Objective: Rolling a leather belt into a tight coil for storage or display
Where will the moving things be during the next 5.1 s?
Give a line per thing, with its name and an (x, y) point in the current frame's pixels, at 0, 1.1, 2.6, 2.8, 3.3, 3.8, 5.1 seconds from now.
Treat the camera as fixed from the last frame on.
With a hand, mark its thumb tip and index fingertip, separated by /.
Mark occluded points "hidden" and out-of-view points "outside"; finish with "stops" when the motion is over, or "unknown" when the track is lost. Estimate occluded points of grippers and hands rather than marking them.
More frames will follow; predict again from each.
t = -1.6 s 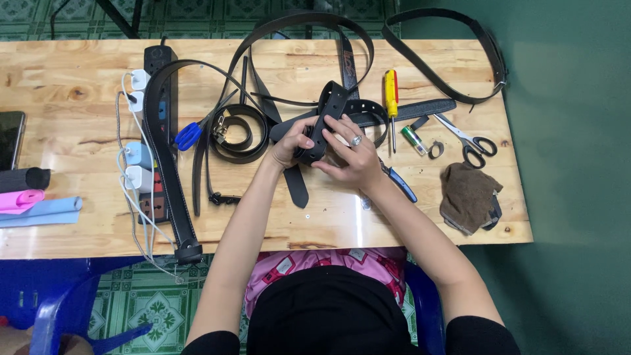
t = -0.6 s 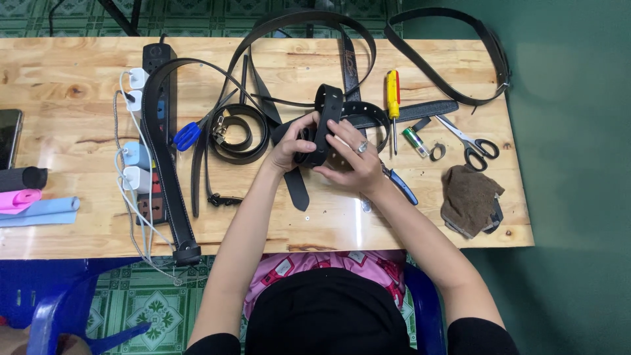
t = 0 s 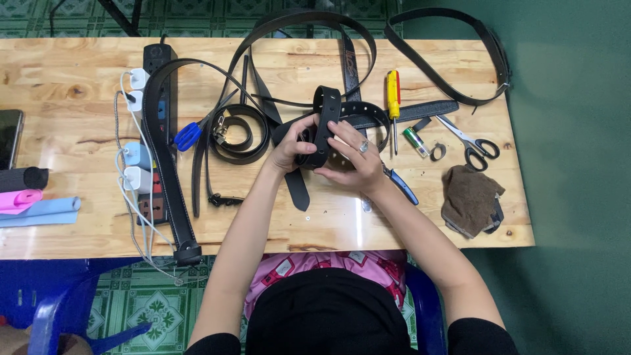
black leather belt with punched holes: (319, 128) (317, 133) (323, 128) (325, 125) (325, 122) (337, 110) (336, 111)
left hand: (319, 148)/(322, 132) (317, 154)/(319, 133) (306, 129)/(312, 120) (299, 122)/(307, 108) (299, 120)/(316, 99) (327, 131)/(329, 91) (293, 103)/(287, 78)
right hand: (312, 166)/(327, 140) (312, 170)/(322, 150) (328, 159)/(342, 138) (333, 143)/(370, 122) (320, 151)/(354, 108) (337, 135)/(348, 117) (354, 129)/(365, 121)

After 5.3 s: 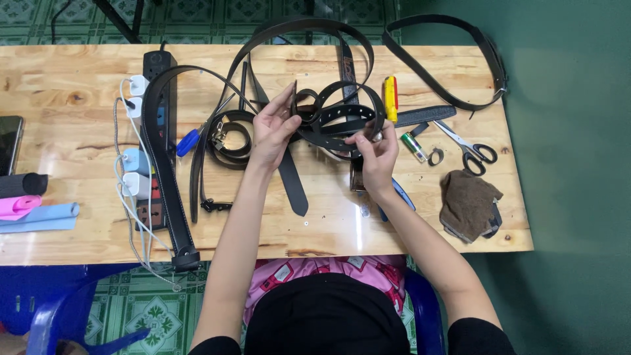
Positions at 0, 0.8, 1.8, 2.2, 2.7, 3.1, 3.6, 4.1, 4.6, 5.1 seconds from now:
black leather belt with punched holes: (337, 118) (337, 113) (346, 112) (339, 114) (336, 123) (334, 127) (336, 128) (333, 131) (329, 137) (322, 141)
left hand: (300, 115)/(292, 85) (298, 110)/(291, 96) (318, 115)/(318, 101) (314, 117)/(320, 107) (317, 120)/(333, 121) (319, 125)/(333, 134) (327, 131)/(331, 143) (333, 143)/(324, 152) (337, 170)/(327, 133) (326, 153)/(320, 112)
right hand: (359, 132)/(368, 124) (349, 135)/(362, 127) (356, 127)/(366, 107) (356, 132)/(360, 111) (352, 134)/(357, 117) (349, 133)/(353, 119) (345, 135)/(349, 121) (342, 140)/(345, 127) (334, 147)/(342, 139) (329, 152)/(334, 136)

